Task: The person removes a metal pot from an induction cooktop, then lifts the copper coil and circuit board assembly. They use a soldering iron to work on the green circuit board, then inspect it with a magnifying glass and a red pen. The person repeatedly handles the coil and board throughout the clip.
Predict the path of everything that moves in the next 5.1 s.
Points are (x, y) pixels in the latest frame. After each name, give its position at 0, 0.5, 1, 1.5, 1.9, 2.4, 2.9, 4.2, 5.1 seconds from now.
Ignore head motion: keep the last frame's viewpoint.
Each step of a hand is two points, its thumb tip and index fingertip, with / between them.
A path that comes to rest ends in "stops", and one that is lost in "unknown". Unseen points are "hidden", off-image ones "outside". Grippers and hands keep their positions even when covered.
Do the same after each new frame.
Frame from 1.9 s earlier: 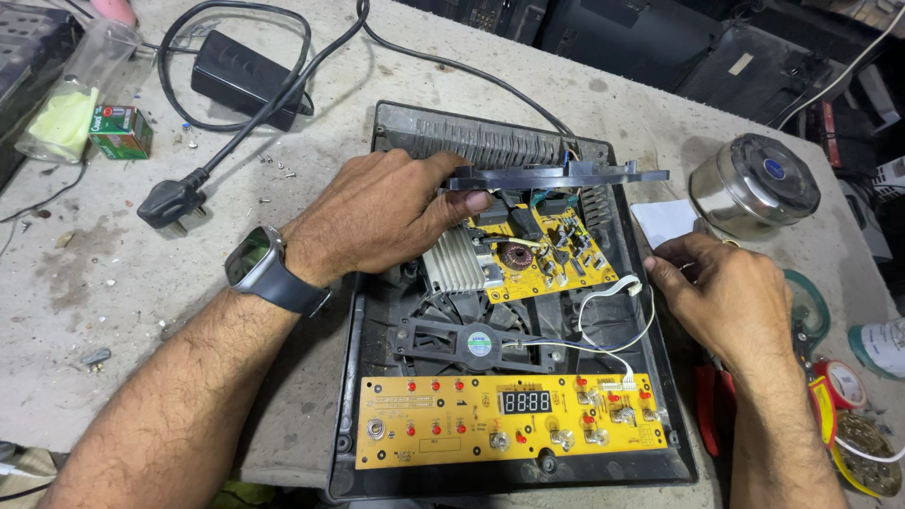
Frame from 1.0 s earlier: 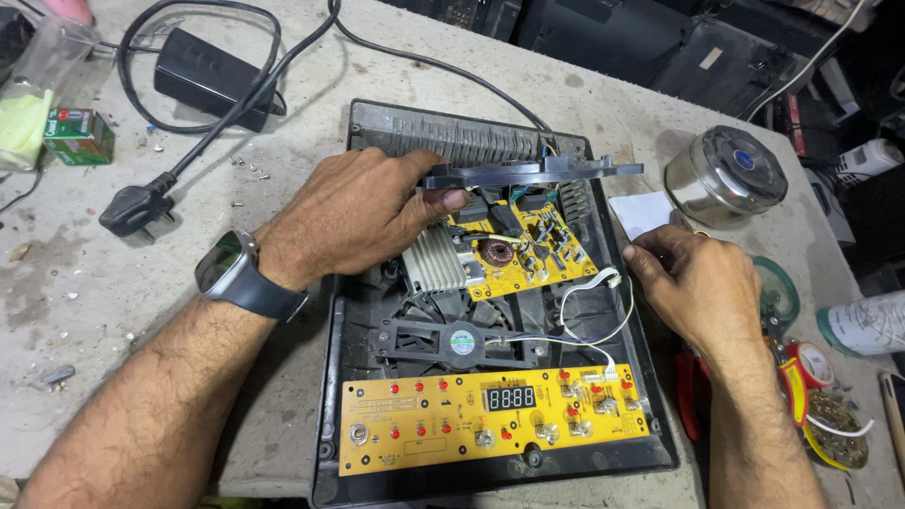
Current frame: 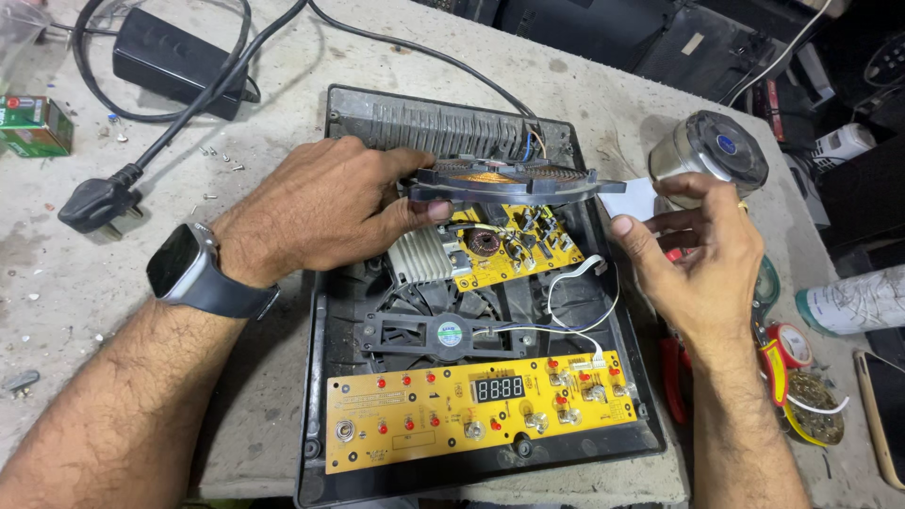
copper induction coil in black frame: (501, 180) (503, 195) (505, 190) (516, 94) (476, 66) (469, 59) (462, 54) (451, 83) (474, 130)
green and yellow circuit board with heatsink: (491, 243) (491, 243) (504, 237) (516, 169) (497, 153) (489, 147) (487, 136) (478, 146) (505, 202)
left hand: (447, 206)/(423, 163) (447, 252)/(427, 167) (421, 243)/(419, 159) (406, 124)/(400, 171) (382, 89)/(393, 152) (380, 41)/(382, 144) (408, 116)/(388, 103) (399, 153)/(372, 79) (417, 283)/(404, 67)
right hand: (616, 222)/(665, 184) (599, 215)/(608, 192) (613, 209)/(629, 194) (662, 159)/(621, 137) (603, 190)/(588, 138) (580, 185)/(580, 142) (572, 182)/(576, 126) (613, 176)/(579, 129) (644, 166)/(603, 174)

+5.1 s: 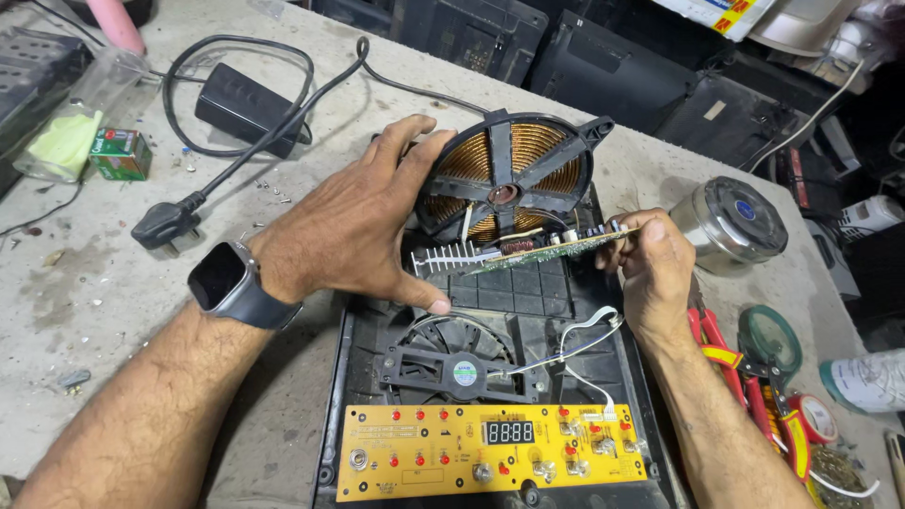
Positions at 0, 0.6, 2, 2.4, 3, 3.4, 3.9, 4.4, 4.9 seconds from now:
copper induction coil in black frame: (503, 187) (535, 194) (481, 144) (471, 146) (451, 158) (450, 163) (445, 161) (473, 153) (441, 163)
green and yellow circuit board with heatsink: (526, 250) (551, 290) (509, 198) (508, 199) (488, 220) (489, 220) (485, 217) (509, 207) (485, 217)
left hand: (440, 319)/(447, 130) (458, 358)/(499, 165) (429, 167)/(440, 138) (430, 167)/(434, 135) (437, 238)/(388, 146) (438, 242)/(390, 155) (437, 241)/(385, 141) (458, 239)/(407, 122) (445, 247)/(380, 148)
right hand: (659, 228)/(620, 231) (652, 263)/(633, 242) (576, 282)/(601, 206) (574, 278)/(601, 208) (574, 271)/(605, 218) (570, 263)/(598, 223) (570, 258)/(600, 221) (580, 258)/(607, 212) (577, 259)/(602, 229)

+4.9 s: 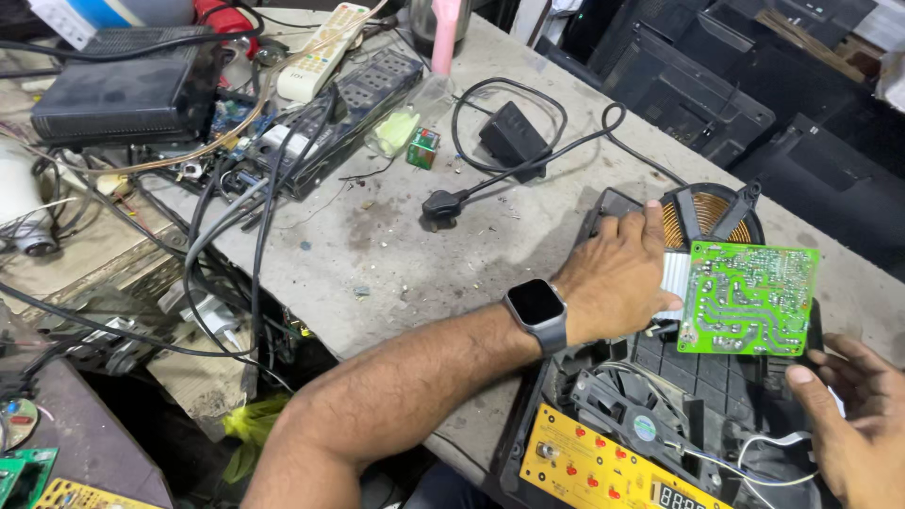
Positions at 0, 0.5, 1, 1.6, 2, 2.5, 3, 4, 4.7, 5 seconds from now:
copper induction coil in black frame: (704, 236) (719, 239) (789, 254) (790, 261) (800, 249) (788, 241) (790, 241) (825, 269) (820, 269) (799, 261)
green and yellow circuit board with heatsink: (733, 297) (747, 297) (774, 308) (788, 309) (782, 294) (757, 282) (758, 283) (779, 303) (773, 306) (766, 304)
left hand: (675, 308)/(647, 206) (677, 317)/(665, 210) (701, 309)/(732, 201) (697, 302)/(739, 213) (710, 259)/(761, 195) (695, 241)/(753, 185) (698, 243)/(753, 186) (718, 284)/(790, 211) (714, 281)/(788, 208) (701, 276)/(759, 201)
right hand: (793, 374)/(834, 355) (808, 373)/(849, 341) (823, 376)/(861, 340) (850, 388)/(861, 351) (833, 405)/(839, 358) (818, 387)/(823, 355) (816, 378)/(824, 353) (853, 370)/(832, 353) (845, 366)/(820, 357) (843, 366)/(817, 356)

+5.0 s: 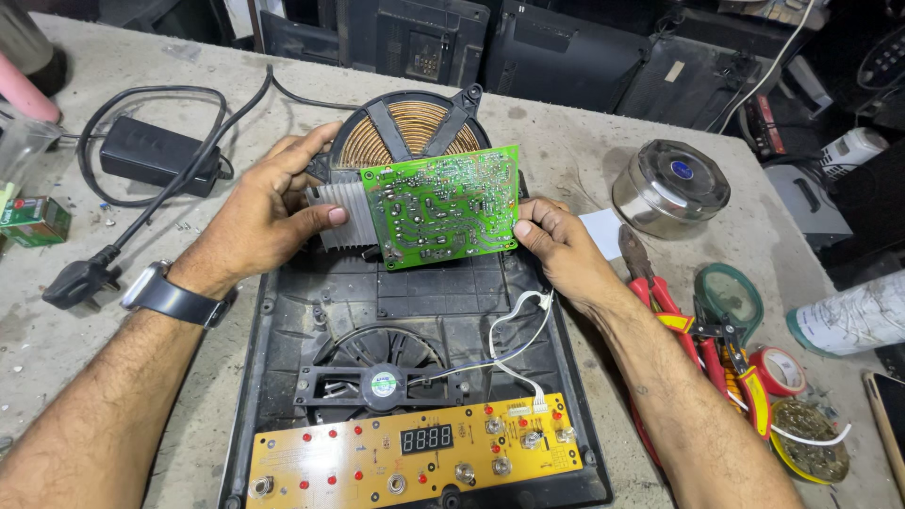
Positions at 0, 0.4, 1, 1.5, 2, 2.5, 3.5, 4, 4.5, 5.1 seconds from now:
copper induction coil in black frame: (412, 160) (411, 159) (410, 157) (410, 157) (409, 156) (409, 156) (408, 155) (404, 155) (402, 161) (387, 176)
green and yellow circuit board with heatsink: (424, 209) (425, 207) (421, 204) (423, 203) (421, 203) (421, 203) (422, 201) (422, 198) (425, 194) (395, 230)
left hand: (343, 219)/(340, 122) (344, 218)/(338, 121) (344, 215)/(337, 122) (347, 212)/(338, 122) (344, 212)/(338, 122) (344, 210)/(337, 120) (346, 208)/(337, 124) (345, 206)/(332, 134) (348, 205)/(347, 163) (318, 236)/(329, 194)
right hand: (515, 225)/(501, 226) (514, 222)/(500, 224) (514, 220)/(502, 218) (516, 221)/(502, 217) (514, 222)/(508, 220) (513, 222)/(512, 219) (519, 219)/(519, 217) (521, 219)/(514, 212) (526, 215)/(518, 199) (523, 253)/(526, 232)

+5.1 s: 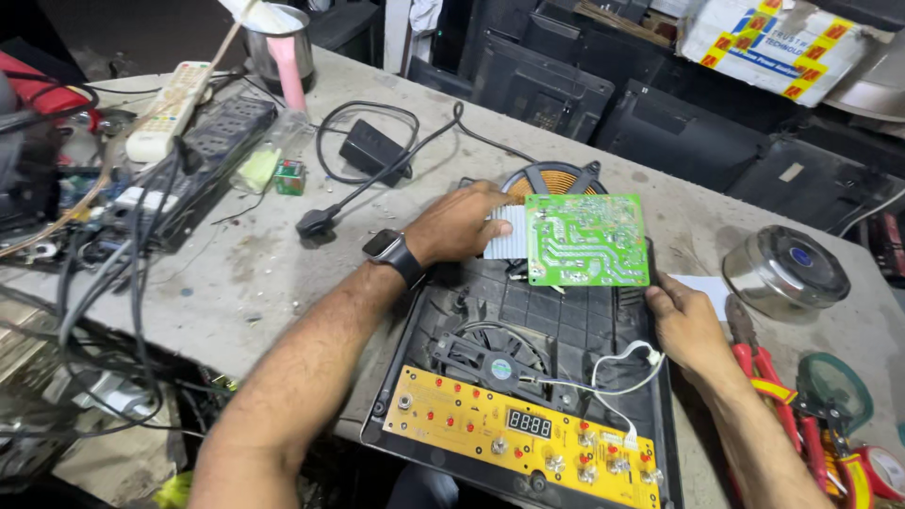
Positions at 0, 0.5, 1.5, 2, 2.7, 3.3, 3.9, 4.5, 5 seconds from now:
copper induction coil in black frame: (554, 201) (563, 272) (559, 253) stops
green and yellow circuit board with heatsink: (570, 239) (609, 318) (592, 318) (588, 321) (592, 328) (599, 327) (610, 329) (584, 323) (580, 318)
soldering iron with pale blue handle: hidden outside outside outside outside outside outside outside (766, 454)
left hand: (512, 230)/(525, 202) (543, 327)/(538, 281) (647, 277)/(680, 291) (644, 280)/(682, 294) (654, 294)/(686, 304) (682, 314)/(693, 309) (692, 316)/(697, 309) (652, 286)/(669, 297) (657, 285)/(668, 294)
right hand: (652, 288)/(654, 272) (704, 383)/(713, 358) outside outside outside outside outside outside (780, 457)/(788, 452)

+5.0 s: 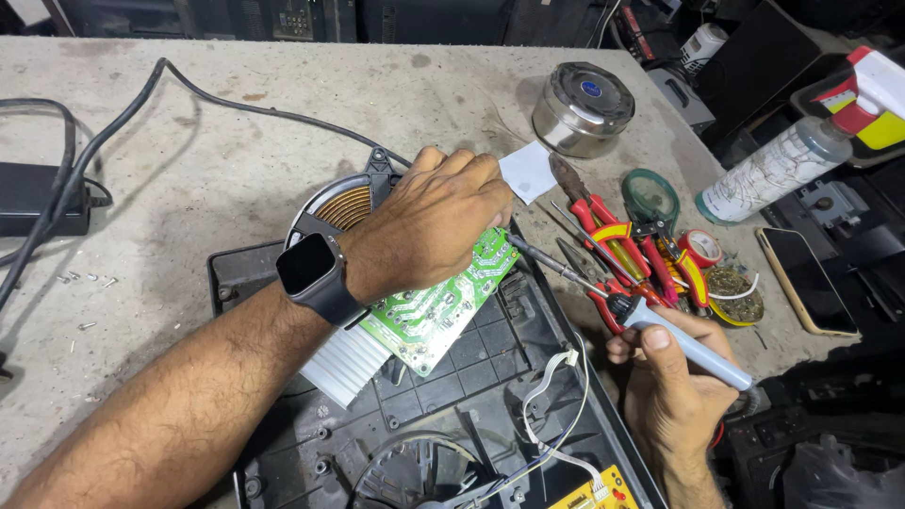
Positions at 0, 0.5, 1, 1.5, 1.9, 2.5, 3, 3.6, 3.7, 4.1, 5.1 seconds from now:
soldering iron with pale blue handle: (639, 315) (628, 311) (626, 312) (629, 309) (633, 308) (647, 305) (657, 309) (641, 332) (636, 328) (609, 314) (593, 314)
left hand: (483, 219)/(499, 224) (462, 227)/(491, 221) (491, 221)/(496, 212) (491, 227)/(501, 215) (495, 213)/(510, 206) (504, 213)/(503, 211) (490, 220)/(498, 217) (496, 201)/(495, 209) (493, 195)/(494, 202) (485, 197)/(487, 203) (482, 200)/(490, 206)
right hand: (658, 333)/(660, 316) (652, 331)/(650, 314) (653, 332)/(647, 314) (655, 327)/(641, 310) (660, 322)/(645, 308) (683, 321)/(663, 324) (692, 325)/(675, 319) (682, 353)/(669, 333) (670, 351)/(662, 328) (635, 338)/(637, 316) (614, 340)/(619, 317)

